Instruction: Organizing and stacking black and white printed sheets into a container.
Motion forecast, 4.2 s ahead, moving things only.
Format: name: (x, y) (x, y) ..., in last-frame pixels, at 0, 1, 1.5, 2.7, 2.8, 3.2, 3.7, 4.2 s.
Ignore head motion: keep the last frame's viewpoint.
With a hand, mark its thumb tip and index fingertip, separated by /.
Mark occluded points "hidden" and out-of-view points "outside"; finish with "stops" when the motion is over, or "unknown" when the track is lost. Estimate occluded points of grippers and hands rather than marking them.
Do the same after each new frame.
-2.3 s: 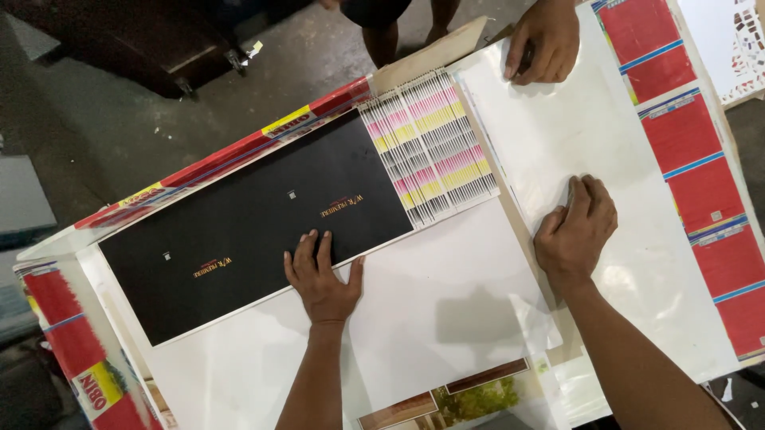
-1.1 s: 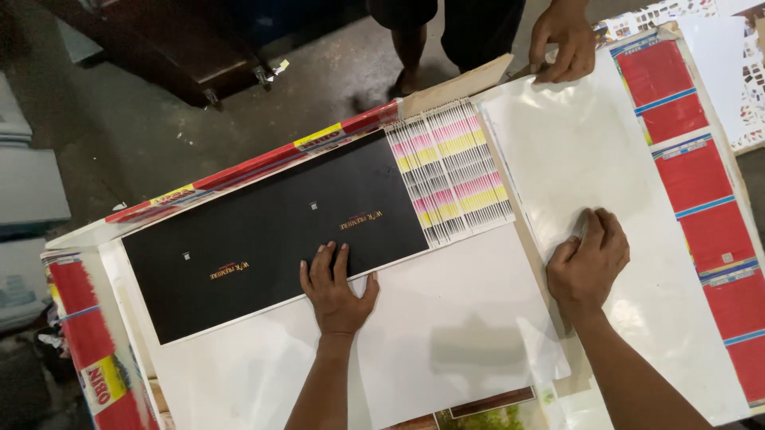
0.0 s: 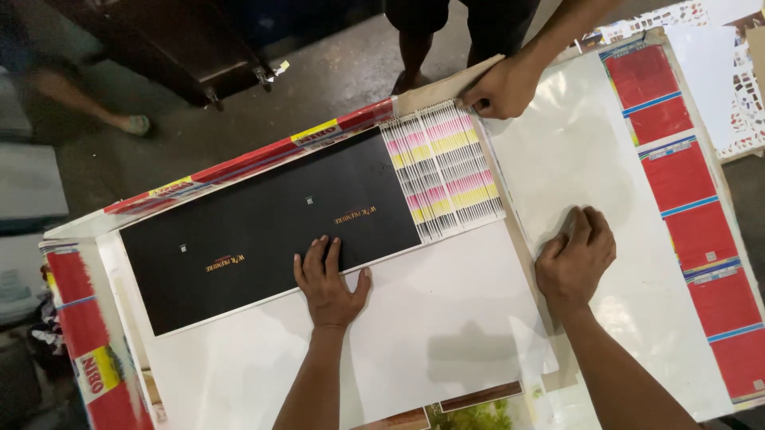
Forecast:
fanned stack of black printed sheets: (311, 216) (351, 210) (339, 203) (334, 213) (334, 213) (327, 211) (321, 216) (321, 210)
left hand: (366, 267)/(340, 241) (255, 287)/(270, 278) (228, 289)/(239, 288) (197, 296)/(218, 289) (206, 290)/(217, 279) (191, 286)/(213, 276) (214, 299)/(249, 309) (219, 300)/(252, 295)
right hand: (561, 238)/(576, 208) (460, 240)/(457, 231) (450, 218)/(443, 215) (442, 229)/(449, 223) (434, 218)/(446, 215) (442, 237)/(443, 236) (437, 247)/(433, 239) (435, 257)/(430, 228)

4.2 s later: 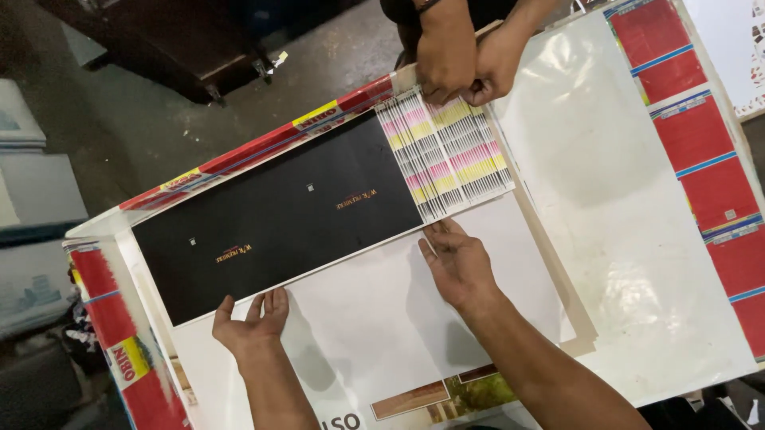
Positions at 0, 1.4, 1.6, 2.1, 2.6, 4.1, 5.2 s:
black sheet with gold lettering: hidden (450, 221) (448, 228) (438, 233) (458, 338) (463, 357) (463, 357)
left hand: (229, 300)/(262, 293) (240, 294)/(261, 300) (290, 285)/(314, 278) (328, 248)/(360, 251) (347, 248)/(365, 249) (268, 285)/(284, 289) (234, 310)/(254, 295)
right hand: (436, 241)/(430, 213) (478, 237)/(515, 208) (474, 223)/(486, 205) (467, 231)/(466, 226) (586, 397)/(575, 408) (430, 245)/(446, 214) (475, 224)/(479, 188)

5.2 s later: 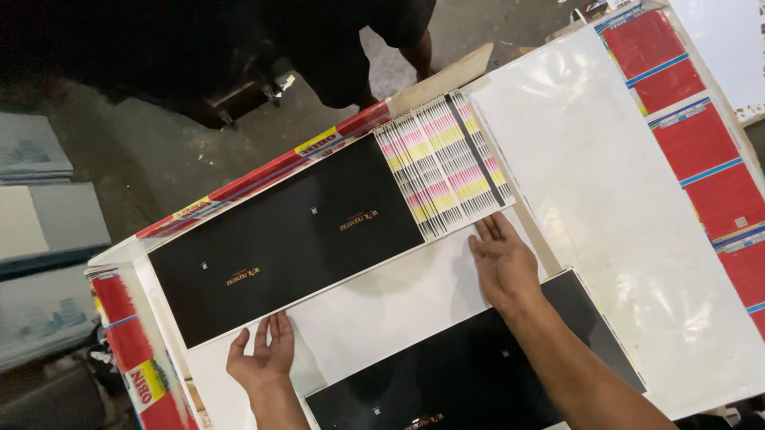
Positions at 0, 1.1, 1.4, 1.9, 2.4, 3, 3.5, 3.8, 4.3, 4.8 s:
left hand: (246, 333)/(266, 317) (247, 334)/(272, 314) (246, 334)/(267, 311) (339, 293)/(283, 315) (337, 287)/(276, 319) (343, 291)/(287, 315) stops
right hand: (479, 247)/(483, 208) (460, 245)/(454, 229) (460, 253)/(456, 229) (460, 256)/(456, 229) (463, 269)/(459, 230) (467, 272)/(460, 233) (429, 155)/(433, 117) (423, 149)/(433, 109) stops

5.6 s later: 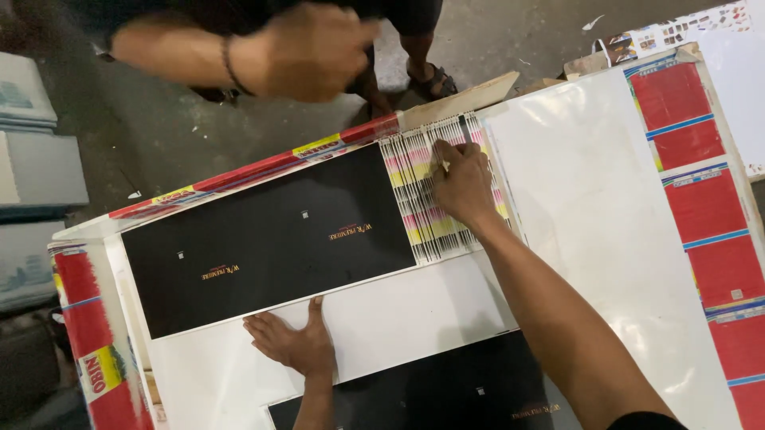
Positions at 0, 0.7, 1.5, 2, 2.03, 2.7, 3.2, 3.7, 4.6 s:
right hand: (440, 169)/(435, 146) (454, 159)/(440, 144) (451, 161)/(438, 140) (450, 157)/(437, 138) (449, 157)/(438, 137) (444, 148)/(435, 134) (457, 142)/(439, 133) (444, 151)/(430, 131) (452, 144)/(434, 134)

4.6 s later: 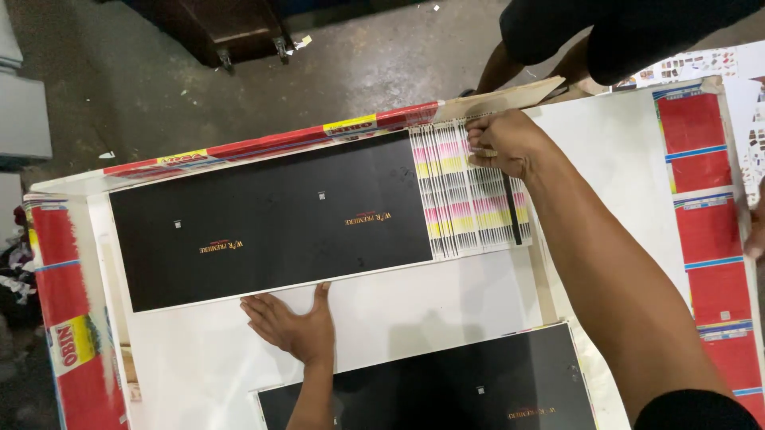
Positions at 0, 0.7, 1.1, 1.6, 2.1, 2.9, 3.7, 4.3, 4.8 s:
black sheet with gold lettering: hidden hidden hidden (467, 251) (412, 253) (411, 390) (408, 399) stops
left hand: (325, 283)/(254, 294) (327, 281)/(256, 294) (323, 282)/(256, 291) (356, 292)/(265, 291) (340, 276)/(340, 262) (352, 282)/(347, 258) (168, 294)/(179, 291) (173, 301)/(184, 298) (181, 298)/(206, 301)
right hand: (484, 140)/(466, 128) (472, 138)/(457, 136) (476, 193)/(463, 146) (437, 268)/(476, 250) (385, 276)/(395, 264) outside (476, 277)/(471, 262) (470, 276)/(475, 264) (474, 287)/(488, 263)

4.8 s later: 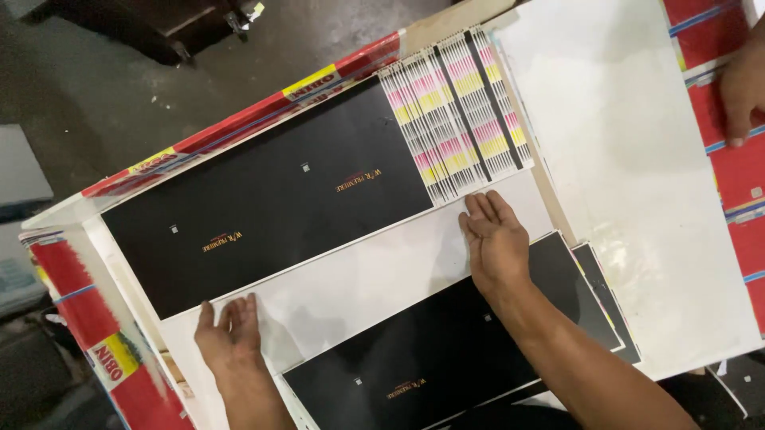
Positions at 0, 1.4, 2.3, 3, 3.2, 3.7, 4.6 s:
left hand: (203, 308)/(229, 305) (227, 298)/(225, 295) (321, 278)/(245, 310) (317, 272)/(267, 278) (319, 273)/(265, 278) (181, 319)/(193, 309) (186, 302)/(205, 298)
right hand: (476, 222)/(486, 195) (462, 214)/(460, 202) (447, 223)/(507, 170) (416, 230)/(407, 199) (386, 183)/(392, 122) (412, 163)/(426, 111) (433, 218)/(430, 206)

